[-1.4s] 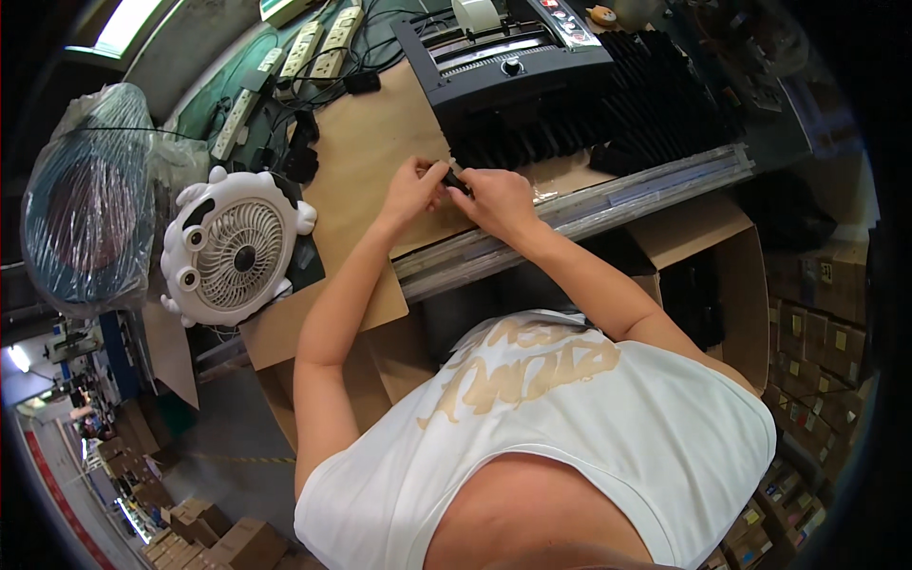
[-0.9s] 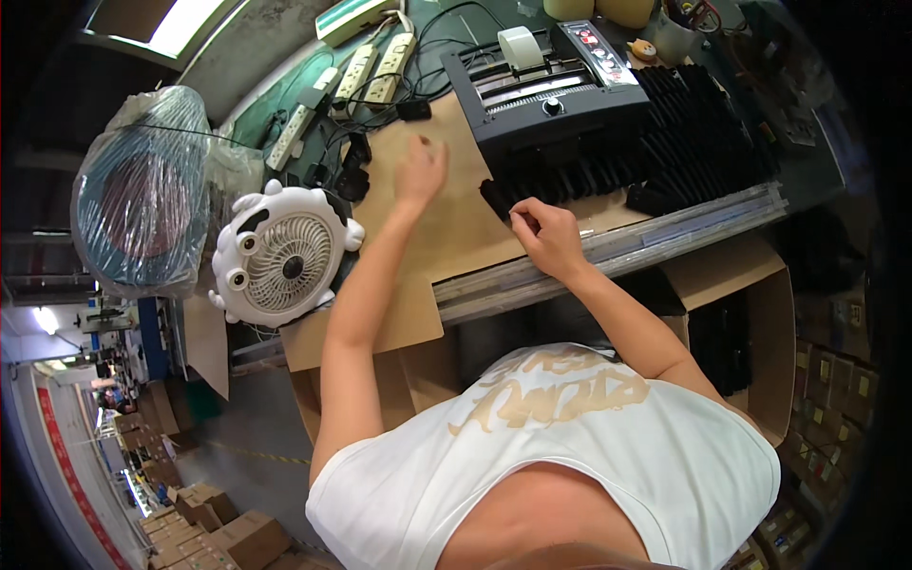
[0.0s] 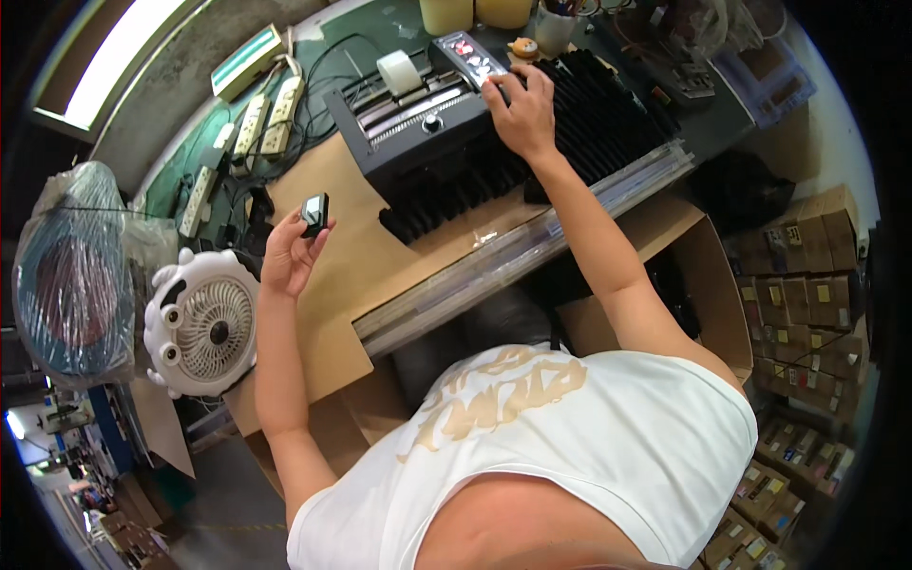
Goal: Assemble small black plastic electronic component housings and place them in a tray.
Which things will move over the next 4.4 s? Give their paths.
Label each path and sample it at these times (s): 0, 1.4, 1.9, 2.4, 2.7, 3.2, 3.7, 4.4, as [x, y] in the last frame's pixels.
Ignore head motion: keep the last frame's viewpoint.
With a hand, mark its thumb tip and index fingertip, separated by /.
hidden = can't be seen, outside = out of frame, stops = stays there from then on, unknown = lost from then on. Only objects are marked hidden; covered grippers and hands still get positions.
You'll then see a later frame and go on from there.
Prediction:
black plastic charger housing: [314, 215] [419, 246] [420, 244] [425, 244] [427, 244] [377, 247] [392, 248] [382, 237]
left hand: [304, 220]/[305, 202] [408, 227]/[435, 235] [414, 237]/[434, 234] [421, 245]/[437, 234] [414, 244]/[439, 228] [368, 233]/[382, 231] [371, 221]/[371, 238] [383, 228]/[367, 231]
right hand: [490, 97]/[498, 85] [436, 225]/[440, 232] [436, 225]/[443, 230] [438, 226]/[447, 216] [420, 239]/[424, 223] [472, 207]/[465, 212] [462, 218]/[458, 225] [457, 221]/[452, 228]

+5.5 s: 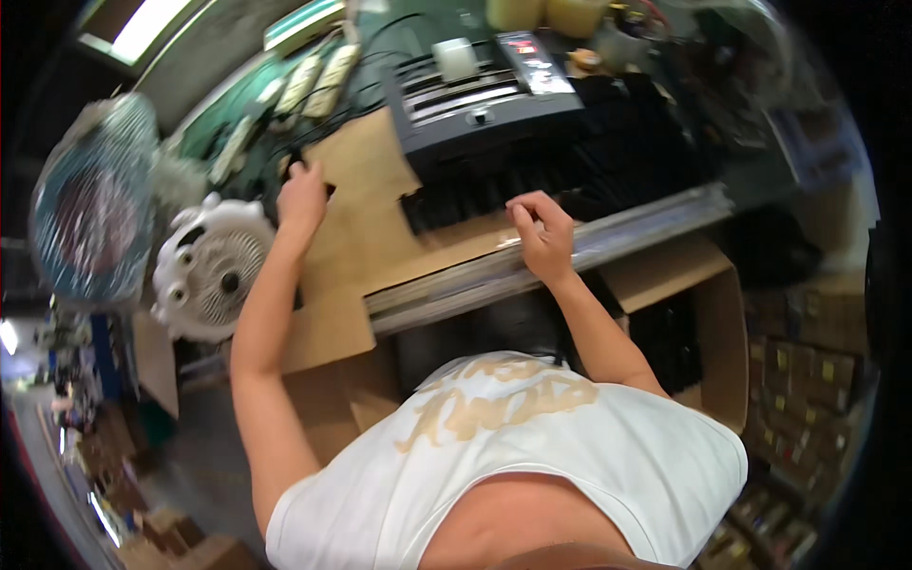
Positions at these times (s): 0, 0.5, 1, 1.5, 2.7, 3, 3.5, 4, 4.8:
black plastic charger housing: [321, 190] [372, 233] [379, 230] [445, 269] [439, 284] [443, 280] [413, 291] [383, 244] [394, 218]
left hand: [315, 185]/[314, 176] [378, 240]/[364, 220] [393, 241]/[380, 225] [441, 256]/[452, 253] [438, 282]/[450, 269] [440, 284]/[450, 267] [403, 275]/[421, 269] [394, 235]/[371, 225] [350, 191]/[334, 180]
right hand: [522, 199]/[516, 198] [551, 102]/[562, 86] [530, 142]/[527, 153] [480, 209]/[485, 217] [447, 271]/[454, 258] [442, 279]/[438, 256] [442, 272]/[429, 256] [425, 269]/[420, 256] [449, 262]/[443, 256]

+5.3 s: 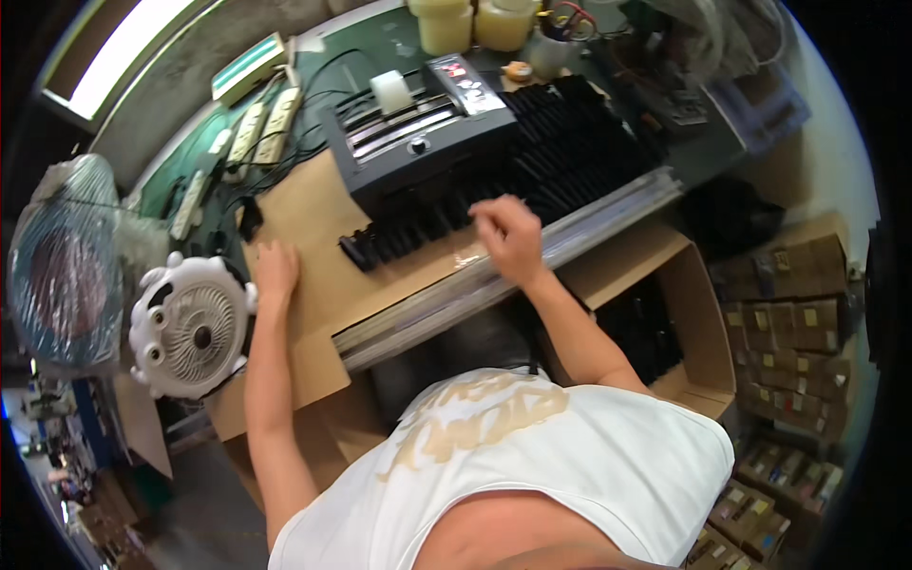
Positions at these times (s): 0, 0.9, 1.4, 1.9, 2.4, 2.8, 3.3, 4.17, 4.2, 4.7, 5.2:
black plastic charger housing: [271, 256] [408, 321] [417, 315] [412, 303] [416, 303] [413, 302] [420, 299] [432, 293] [430, 291] [482, 273] [515, 220]
piece of clear film: hidden hidden [445, 230] [425, 291] [429, 292] [427, 292] [430, 290] hidden hidden hidden hidden
left hand: [291, 247]/[281, 245] [406, 328]/[406, 292] [423, 325]/[419, 290] [405, 307]/[422, 282] [405, 302]/[426, 286] [420, 302]/[428, 286] [425, 302]/[427, 284] [416, 294]/[432, 284] [416, 292]/[432, 282] [454, 263]/[472, 264] [405, 313]/[413, 306]
right hand: [482, 220]/[477, 210] [471, 160]/[472, 173] [456, 222]/[460, 227] [436, 293]/[439, 292] [437, 292]/[440, 291] [435, 293]/[440, 292] [444, 290]/[449, 287] [438, 272]/[433, 268] [436, 273]/[431, 269] [494, 279]/[481, 261] [525, 224]/[523, 214]

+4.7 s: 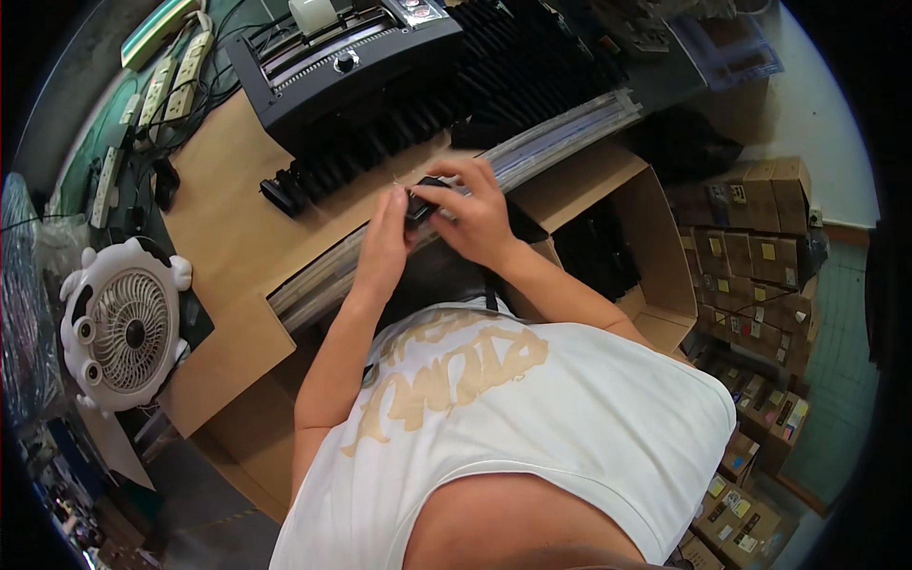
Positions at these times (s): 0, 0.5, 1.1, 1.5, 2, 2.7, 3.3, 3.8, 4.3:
black plastic charger housing: [425, 201] [456, 140] [475, 136] stops
black plastic charger housing: [162, 194] [162, 194] [162, 194] [164, 171] [184, 194] [323, 256] [330, 234] [333, 242] [332, 241]
left hand: [390, 194]/[411, 192] [341, 258]/[350, 249] [271, 226]/[268, 221] [181, 173]/[163, 167] [194, 195]/[180, 189] [328, 266]/[314, 236] [346, 234]/[323, 208] [309, 244]/[325, 216] [311, 243]/[320, 220]
right hand: [438, 207]/[422, 188] [467, 143]/[464, 133] [483, 140]/[483, 126] [470, 133]/[473, 117] [439, 43]/[451, 18] [403, 77]/[410, 84] [374, 179]/[381, 185] [348, 225]/[357, 221] [344, 227]/[353, 220]

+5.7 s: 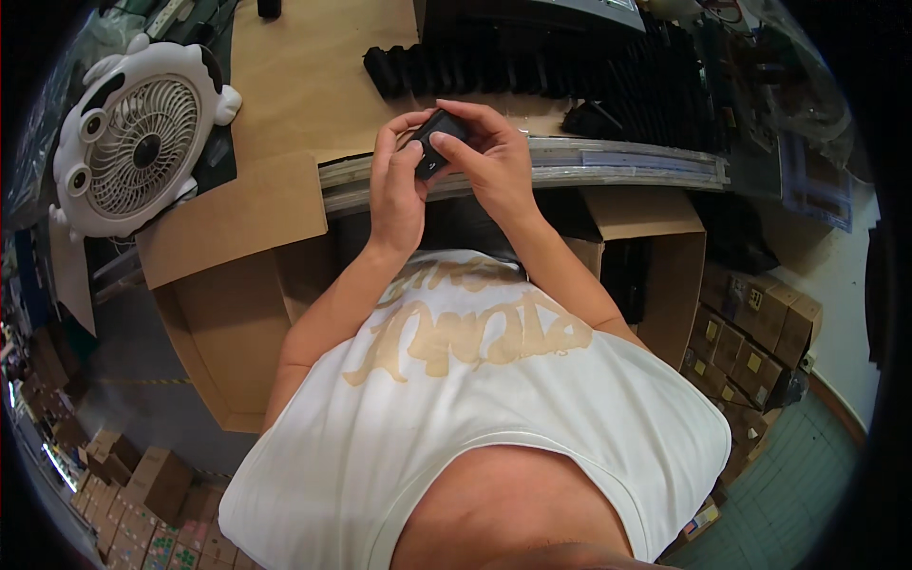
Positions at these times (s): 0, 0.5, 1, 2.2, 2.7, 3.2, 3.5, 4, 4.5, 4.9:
black plastic charger housing: [437, 142] [449, 150] [456, 149] [576, 124] [573, 120] stops
black plastic charger housing: [269, 7] [269, 7] [269, 7] [269, 7] [269, 7] [269, 7] outside [276, 2] [416, 141] [444, 154]
left hand: [412, 141]/[425, 117] [411, 134]/[435, 118] [426, 123]/[453, 118] [416, 171]/[429, 169] [418, 175]/[431, 174] [376, 126]/[387, 127] outside outside [396, 112]/[429, 111] [432, 125]/[455, 126]
right hand: [440, 136]/[442, 111] [439, 129]/[445, 116] [478, 128]/[479, 96] [588, 128]/[585, 114] [589, 133]/[585, 116] [577, 121]/[582, 105] [575, 113]/[584, 96] [599, 30]/[618, 18] [612, 30]/[616, 30] [543, 36]/[543, 43]

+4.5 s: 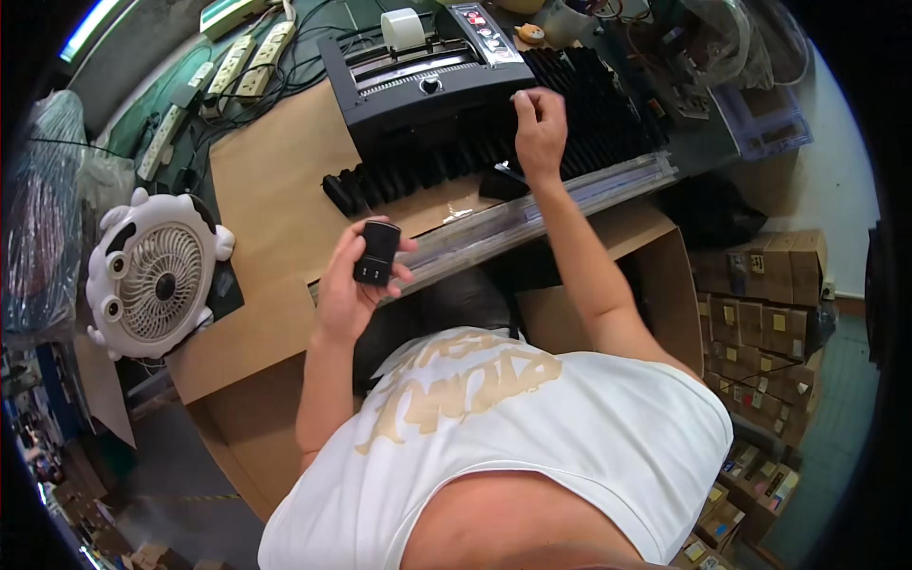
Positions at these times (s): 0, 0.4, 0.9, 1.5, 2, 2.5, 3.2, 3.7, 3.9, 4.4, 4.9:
black plastic charger housing: [376, 252] [401, 257] [403, 250] [403, 255] [403, 258] [414, 254] [471, 195] [463, 193] [463, 194] [473, 196] [483, 191]
left hand: [353, 233]/[379, 224] [384, 236]/[404, 230] [384, 230]/[412, 228] [398, 248]/[413, 238] [400, 255]/[412, 240] [414, 255]/[427, 242] [463, 202]/[444, 180] [448, 189]/[439, 184] [446, 192]/[438, 185] [457, 192]/[447, 184] [472, 185]/[463, 176]
right hand: [509, 90]/[514, 87] [457, 122]/[460, 128] [418, 233]/[424, 232] [412, 236]/[422, 233] [409, 249]/[423, 236] [428, 236]/[433, 223] [481, 214]/[480, 195] [496, 198]/[491, 176] [506, 192]/[496, 173] [508, 190]/[505, 175] [512, 185]/[519, 173]

